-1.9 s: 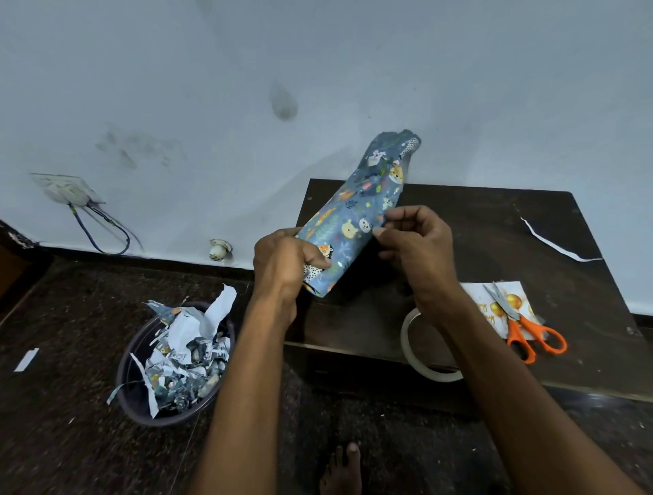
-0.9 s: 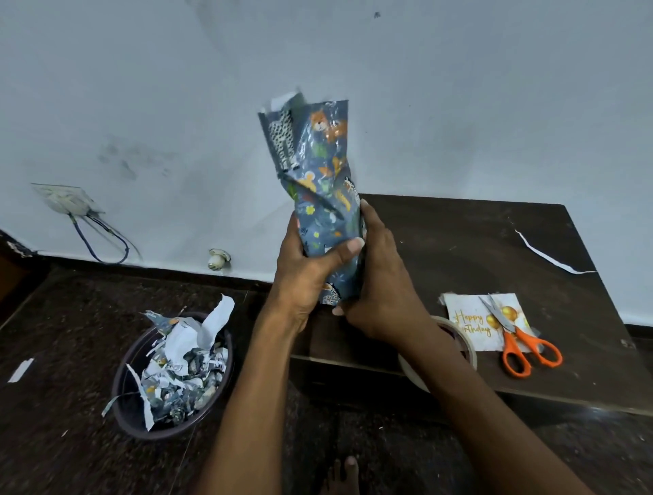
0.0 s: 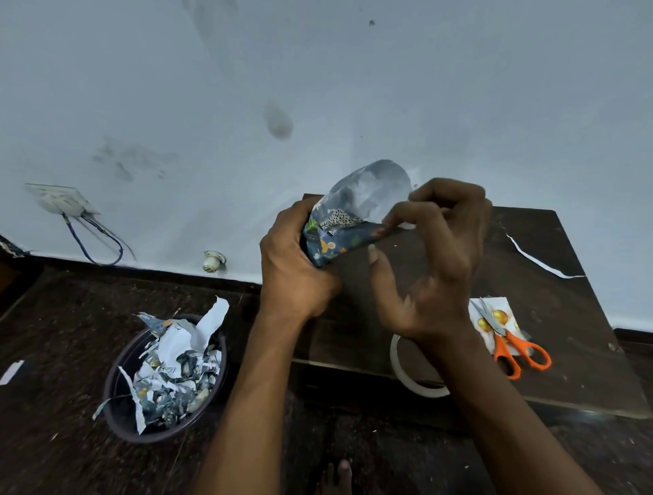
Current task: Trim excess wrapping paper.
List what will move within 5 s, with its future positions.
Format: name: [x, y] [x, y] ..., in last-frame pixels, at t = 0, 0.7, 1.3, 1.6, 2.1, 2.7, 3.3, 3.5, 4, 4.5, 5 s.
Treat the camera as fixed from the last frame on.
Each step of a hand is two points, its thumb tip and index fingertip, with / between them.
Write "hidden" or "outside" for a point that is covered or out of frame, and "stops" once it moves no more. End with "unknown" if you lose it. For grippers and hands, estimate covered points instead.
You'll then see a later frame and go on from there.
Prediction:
gift box in blue animal-print wrapping paper: [342, 223] [337, 233] [348, 256] [352, 258] [367, 258] [372, 260] [375, 263] stops
orange-handled scissors: [506, 337] [506, 337] [506, 337] [506, 337] [524, 345] [528, 347] [517, 306] [526, 311] [504, 331] [492, 335] [492, 333]
left hand: [342, 249]/[337, 211] [334, 264]/[336, 212] [349, 294]/[350, 218] [368, 279]/[352, 223] [389, 271]/[366, 214] [404, 258]/[380, 218] [405, 278]/[404, 230] [397, 283]/[404, 235] [394, 293]/[415, 245] [388, 298]/[417, 249] [386, 289]/[417, 249]
right hand: [372, 250]/[387, 224] [374, 256]/[392, 258] [434, 292]/[433, 279] [502, 320]/[492, 313] [504, 350]/[518, 334] [490, 349]/[526, 340] [499, 322]/[497, 297] [503, 333]/[502, 305] [497, 346]/[479, 322] [489, 350]/[470, 324] [492, 347]/[470, 324]

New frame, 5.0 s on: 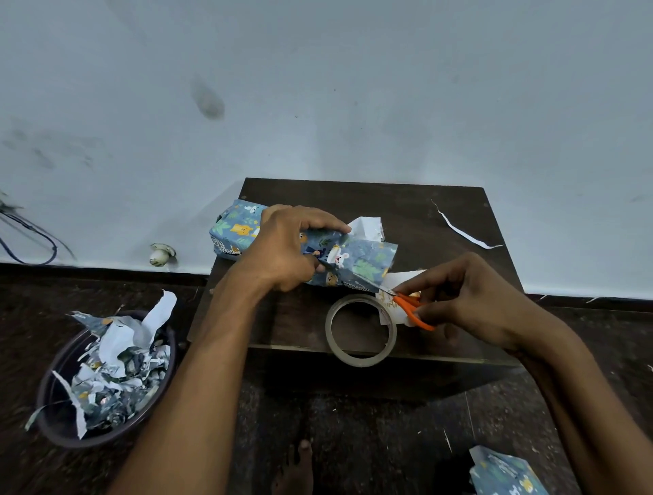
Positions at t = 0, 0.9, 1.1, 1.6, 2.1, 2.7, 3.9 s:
gift box in blue animal-print wrapping paper: [309, 246] [323, 219] [323, 219] [308, 211] [305, 209] [304, 208] [312, 210]
orange-handled scissors: [398, 297] [378, 285] [374, 285] [339, 274] [336, 271] [329, 267] [352, 260]
left hand: [321, 267]/[348, 227] [367, 281]/[351, 280] [358, 283]/[347, 283] [328, 264]/[318, 271] [332, 267]/[324, 273] [330, 267]/[324, 273] [339, 268]/[337, 267]
right hand: [415, 314]/[394, 294] [378, 301]/[373, 294] [375, 302]/[372, 301] [347, 288]/[346, 286] [341, 285]/[344, 287] [336, 283]/[338, 284] [366, 276]/[359, 279]

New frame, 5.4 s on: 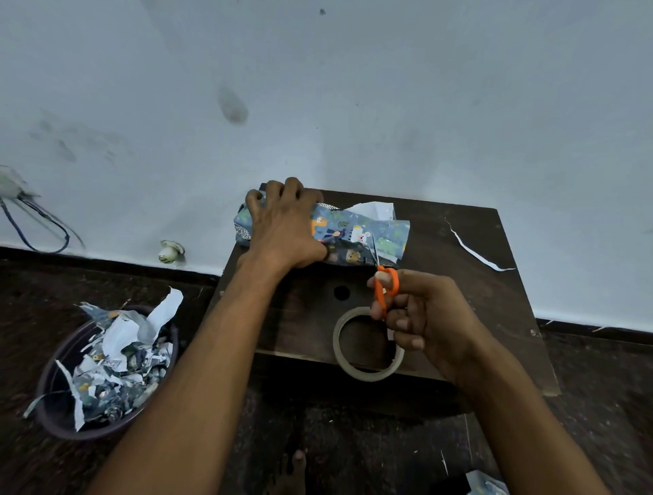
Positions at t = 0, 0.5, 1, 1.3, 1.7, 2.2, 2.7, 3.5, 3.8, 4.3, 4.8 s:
orange-handled scissors: [381, 270] [378, 267] [373, 266] [377, 262] [375, 262] [373, 263] [373, 264] [377, 262] [379, 260] stops
left hand: [330, 250]/[318, 197] [336, 255]/[312, 204] [340, 257]/[316, 209] [359, 248]/[360, 195] [357, 244]/[364, 209] [359, 245]/[363, 213] [359, 247]/[363, 219] [343, 247]/[352, 249] [338, 251]/[354, 251] [351, 249]/[358, 248] [343, 256]/[359, 257]
right hand: [380, 283]/[367, 287] [375, 276]/[366, 283] [365, 273]/[366, 279] [369, 268]/[366, 277] [367, 271]/[364, 277] [365, 269]/[367, 278] [367, 274]/[364, 281] [369, 266]/[363, 276] [370, 264]/[362, 275] [366, 268]/[363, 279] [369, 258]/[366, 271]

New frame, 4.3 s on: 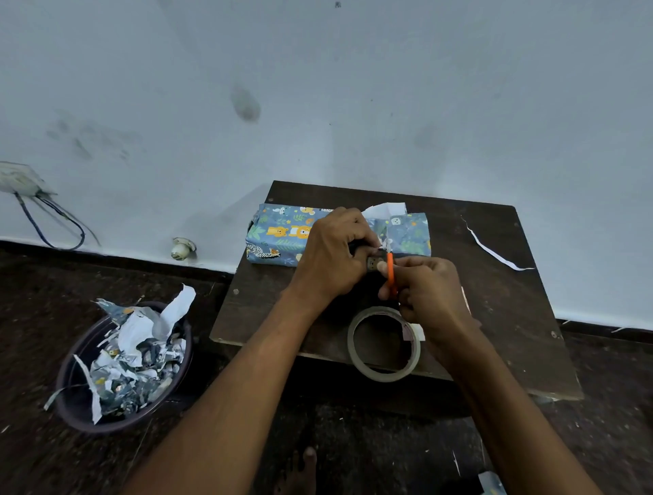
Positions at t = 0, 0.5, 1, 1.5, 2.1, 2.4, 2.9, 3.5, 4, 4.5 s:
orange-handled scissors: [390, 258] [393, 255] [395, 257] [397, 256] [392, 258] [393, 250] [394, 243] [399, 256] [402, 257] [398, 251]
left hand: [365, 247]/[373, 246] [358, 255]/[374, 256] [357, 257]/[376, 260] [364, 256]/[376, 249] [349, 278]/[360, 219] [332, 268]/[352, 220] [344, 262]/[355, 216] [370, 258]/[360, 209] [365, 253]/[371, 211] [360, 258]/[375, 226]
right hand: [382, 266]/[379, 278] [384, 257]/[382, 270] [387, 259]/[382, 270] [393, 268]/[389, 279] [385, 265]/[382, 280] [387, 253]/[379, 263] [384, 249]/[382, 261] [397, 269]/[389, 274] [398, 260]/[389, 280] [392, 251]/[383, 264]

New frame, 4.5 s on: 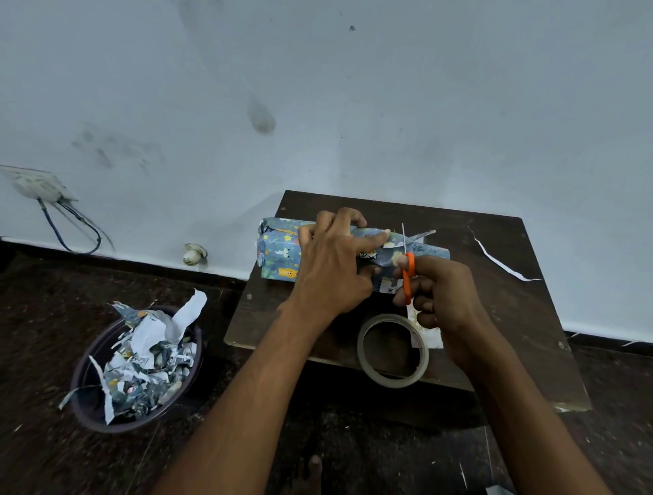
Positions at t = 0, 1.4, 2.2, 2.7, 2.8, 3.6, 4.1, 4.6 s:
left hand: [370, 266]/[384, 236] [355, 282]/[359, 239] [344, 282]/[362, 243] [350, 288]/[372, 248] [349, 287]/[371, 251] [371, 276]/[383, 258] [380, 272]/[376, 284] [378, 283]/[374, 216]
right hand: [402, 260]/[392, 273] [404, 276]/[392, 282] [398, 262]/[393, 276] [403, 276]/[403, 289] [405, 278]/[401, 287] [399, 278]/[399, 287] [397, 270]/[392, 278] [407, 281]/[404, 280]

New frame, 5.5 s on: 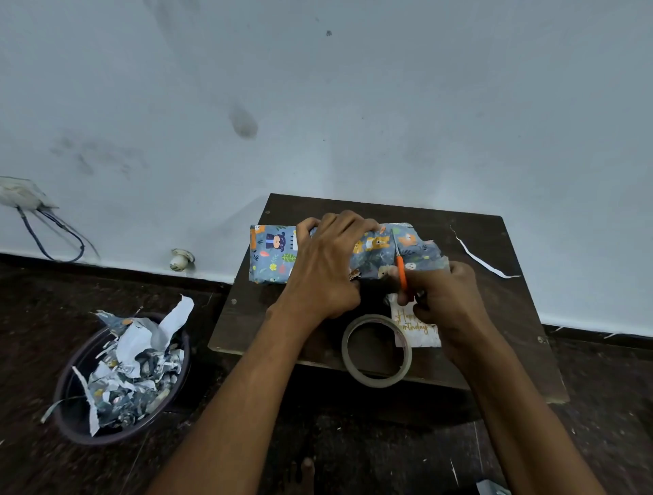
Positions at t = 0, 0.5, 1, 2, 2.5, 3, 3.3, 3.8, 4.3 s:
orange-handled scissors: [399, 261] [401, 270] [402, 263] [408, 266] [408, 265] [398, 273] [398, 276] stops
left hand: [362, 283]/[373, 228] [367, 239]/[371, 231] [362, 231]/[372, 226] [386, 236]/[388, 238] [378, 252]/[377, 233] [356, 253]/[365, 255] [360, 257]/[369, 255] [380, 253]/[385, 260] [377, 257]/[383, 262]
right hand: [395, 273]/[393, 275] [400, 280]/[395, 279] [395, 267]/[391, 278] [399, 263]/[396, 276] [401, 275]/[402, 281] [390, 277]/[388, 288] stops

